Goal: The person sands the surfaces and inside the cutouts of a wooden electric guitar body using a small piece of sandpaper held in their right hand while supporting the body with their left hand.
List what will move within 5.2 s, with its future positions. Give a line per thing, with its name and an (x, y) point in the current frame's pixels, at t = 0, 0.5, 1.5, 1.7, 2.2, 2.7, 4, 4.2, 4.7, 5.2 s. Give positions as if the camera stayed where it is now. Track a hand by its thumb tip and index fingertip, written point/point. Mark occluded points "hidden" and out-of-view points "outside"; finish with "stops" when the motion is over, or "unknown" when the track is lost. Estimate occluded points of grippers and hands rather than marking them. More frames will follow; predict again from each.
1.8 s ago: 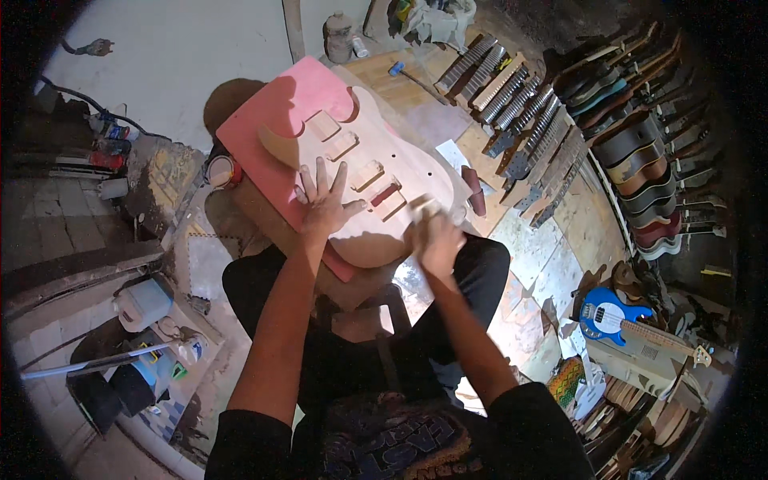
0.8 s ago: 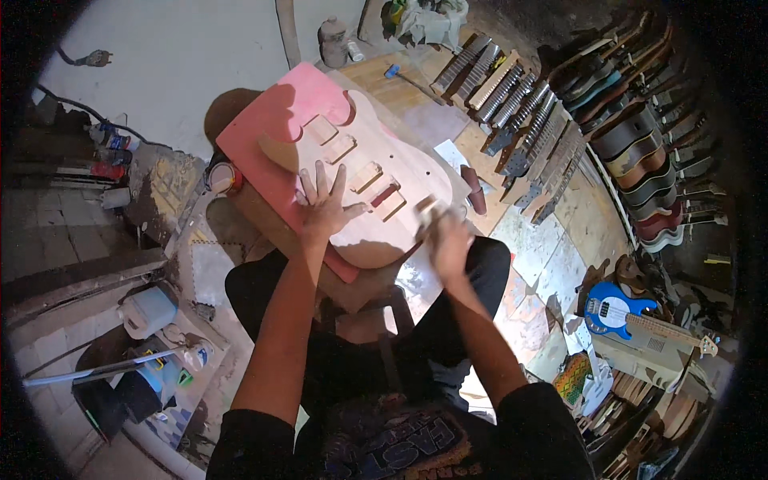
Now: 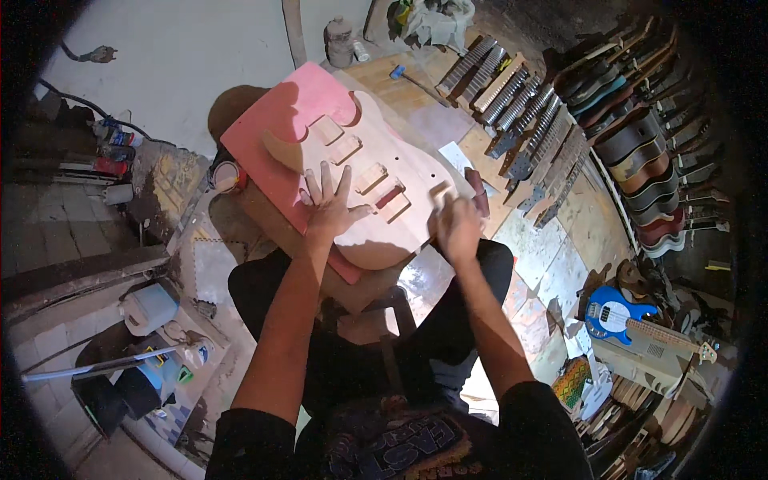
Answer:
small sandpaper-wrapped block: (446, 200) (452, 183) (469, 206) (467, 206) (483, 207) (484, 208) (465, 203) (469, 205) (465, 220) (473, 203)
left hand: (370, 214)/(346, 170) (369, 214)/(346, 167) (396, 268)/(392, 229) (398, 300)/(401, 258) (448, 241)/(450, 201) (449, 207)/(442, 172) (355, 242)/(341, 205) (320, 215)/(306, 184) (312, 188)/(302, 141) (296, 196)/(293, 179)
right hand: (437, 219)/(444, 203) (436, 205)/(442, 191) (464, 213)/(477, 203) (460, 212)/(474, 202) (475, 215)/(489, 208) (478, 215)/(491, 207) (457, 211)/(471, 200) (464, 212)/(474, 204) (481, 213)/(467, 204) (487, 195)/(479, 177)

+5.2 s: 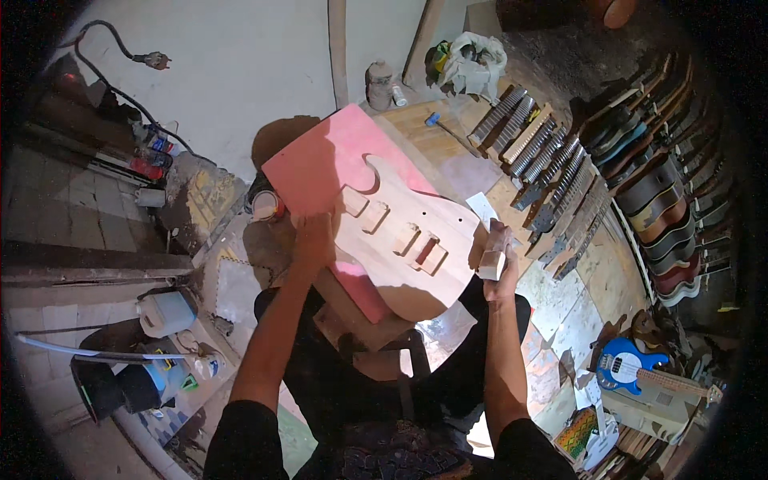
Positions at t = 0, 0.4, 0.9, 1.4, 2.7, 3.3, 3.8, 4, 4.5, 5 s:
small sandpaper-wrapped block: (494, 254) (480, 199) (460, 209) (463, 217) (384, 240) (407, 267) (401, 248) (392, 255) (394, 264) (415, 277)
left hand: (328, 233)/(327, 217) (366, 282)/(324, 263) (376, 313)/(353, 299) (379, 247)/(347, 209) (369, 236)/(350, 211) (371, 235)/(355, 213) (374, 230)/(358, 209) (366, 235)/(355, 214) (362, 235)/(352, 217) (378, 235)/(351, 207)
right hand: (508, 247)/(501, 230) (484, 194)/(478, 185) (460, 220)/(466, 205) (447, 239)/(453, 229) (385, 255)/(381, 236) (405, 283)/(402, 261) (397, 263)/(396, 245) (393, 271)/(388, 254) (392, 280)/(386, 262) (417, 291)/(417, 276)

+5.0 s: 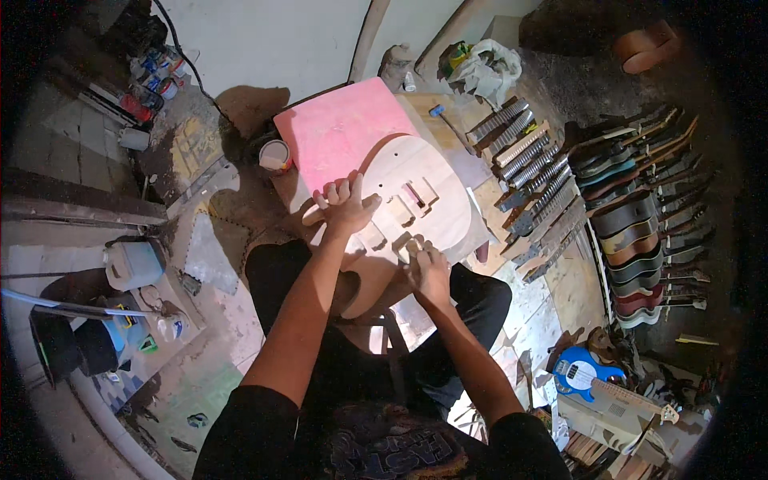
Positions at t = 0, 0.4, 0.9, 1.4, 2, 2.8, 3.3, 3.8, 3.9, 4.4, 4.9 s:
small sandpaper-wrapped block: (413, 251) (441, 272) (444, 284) (434, 286) (428, 229) (437, 218) (443, 212) (448, 200) (432, 220) (417, 227) (447, 232)
left hand: (380, 205)/(355, 173) (393, 224)/(353, 174) (383, 214)/(353, 178) (426, 275)/(427, 255) (362, 229)/(338, 181) (365, 228)/(338, 190) (367, 228)/(337, 186) (366, 229)/(338, 187) (368, 227)/(342, 184) (360, 226)/(337, 187) (360, 224)/(340, 185)
right hand: (413, 265)/(415, 250) (438, 281)/(448, 268) (461, 276)/(444, 268) (459, 270)/(429, 259) (417, 244)/(431, 226) (429, 228)/(435, 217) (435, 221)/(441, 209) (431, 215)/(441, 205) (425, 229)/(435, 219) (411, 245)/(419, 233) (447, 236)/(458, 224)

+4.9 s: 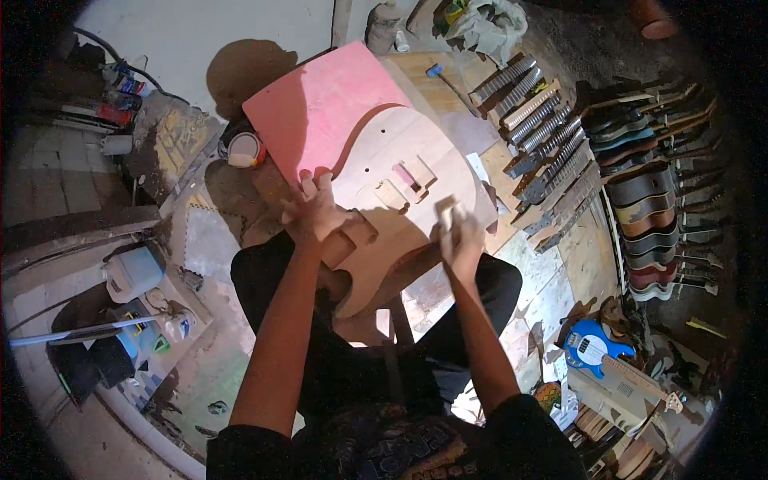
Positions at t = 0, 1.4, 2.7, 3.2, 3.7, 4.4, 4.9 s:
unfinished wooden electric guitar body: (390, 197) (400, 187) (404, 191) (400, 190) stops
small sandpaper-wrapped block: (450, 217) (468, 189) (480, 187) (456, 221) (472, 183) (465, 175) (460, 176)
left hand: (353, 212)/(326, 171) (398, 186)/(374, 149) (394, 185)/(376, 150) (392, 181)/(372, 149) (395, 186)/(374, 154) stops
right hand: (451, 221)/(463, 208) (462, 200)/(476, 187) (470, 197)/(481, 189) (450, 232)/(465, 217) (465, 191)/(478, 178) (463, 180)/(474, 168) (455, 182)/(467, 167)

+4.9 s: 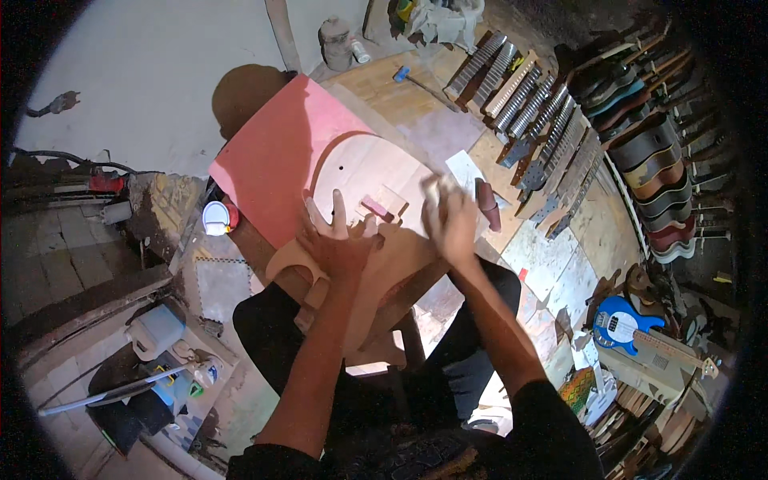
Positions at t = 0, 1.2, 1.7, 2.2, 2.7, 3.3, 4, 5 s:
small sandpaper-wrapped block: (436, 192) (443, 209) (449, 212) (443, 225) (499, 219) (503, 220) (499, 218) (488, 216)
left hand: (370, 220)/(338, 191) (370, 214)/(340, 186) (371, 218)/(340, 188) (367, 217)/(339, 190) (434, 197)/(430, 162) (436, 278)/(449, 242) (451, 250)/(454, 222) (430, 251)/(414, 205)
right hand: (431, 201)/(442, 180) (438, 222)/(450, 203) (438, 227)/(451, 210) (439, 237)/(454, 220) (496, 224)/(504, 217) (502, 225)/(505, 218) (499, 222)/(502, 215) (488, 219)/(493, 212)

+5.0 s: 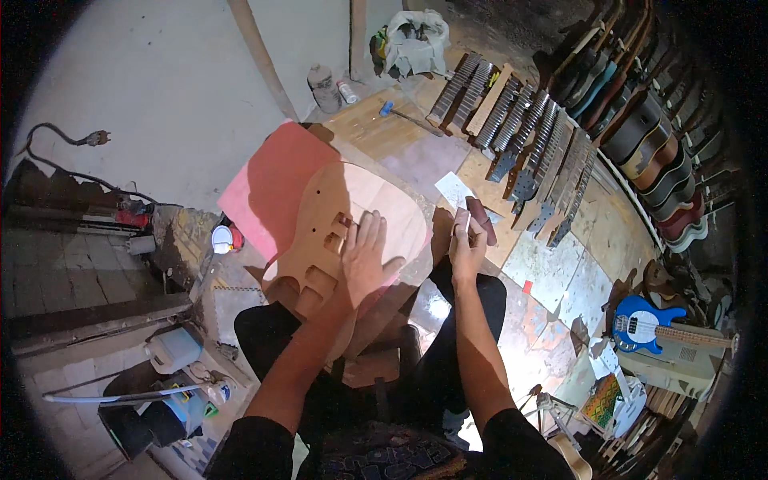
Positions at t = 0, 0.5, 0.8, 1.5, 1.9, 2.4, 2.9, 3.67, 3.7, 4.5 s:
small sandpaper-wrapped block: (462, 223) (433, 263) (407, 307) (385, 333) (373, 315) (363, 284) (353, 306) (341, 301) (335, 306) (366, 270)
left hand: (404, 260)/(384, 219) (386, 302)/(363, 267) (386, 304)/(376, 274) (373, 329)/(371, 303) (354, 307)/(345, 275) (328, 268)/(291, 236) stops
right hand: (462, 226)/(468, 220) (450, 250)/(428, 245) (424, 286)/(393, 282) (393, 313)/(371, 309) (373, 302)/(361, 297) (360, 301)/(360, 281) (365, 311)/(362, 298) (343, 304)/(344, 291) (332, 317)/(331, 304) (364, 273)/(366, 255)

